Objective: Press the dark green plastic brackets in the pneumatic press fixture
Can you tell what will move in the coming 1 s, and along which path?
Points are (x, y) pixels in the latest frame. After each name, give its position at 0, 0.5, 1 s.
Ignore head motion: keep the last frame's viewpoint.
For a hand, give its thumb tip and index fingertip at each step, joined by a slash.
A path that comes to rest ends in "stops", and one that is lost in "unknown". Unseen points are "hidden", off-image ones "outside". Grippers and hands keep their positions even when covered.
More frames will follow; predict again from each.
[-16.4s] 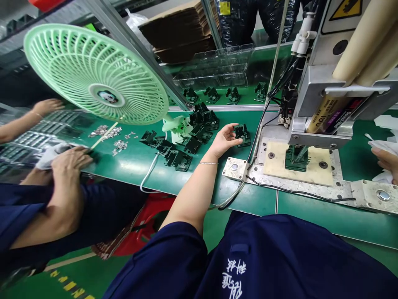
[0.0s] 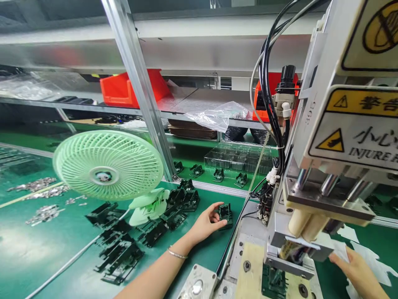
dark green plastic bracket: (225, 214) (228, 222) (226, 221)
left hand: (227, 221)/(223, 204) (232, 234)/(229, 212) (230, 234)/(228, 212)

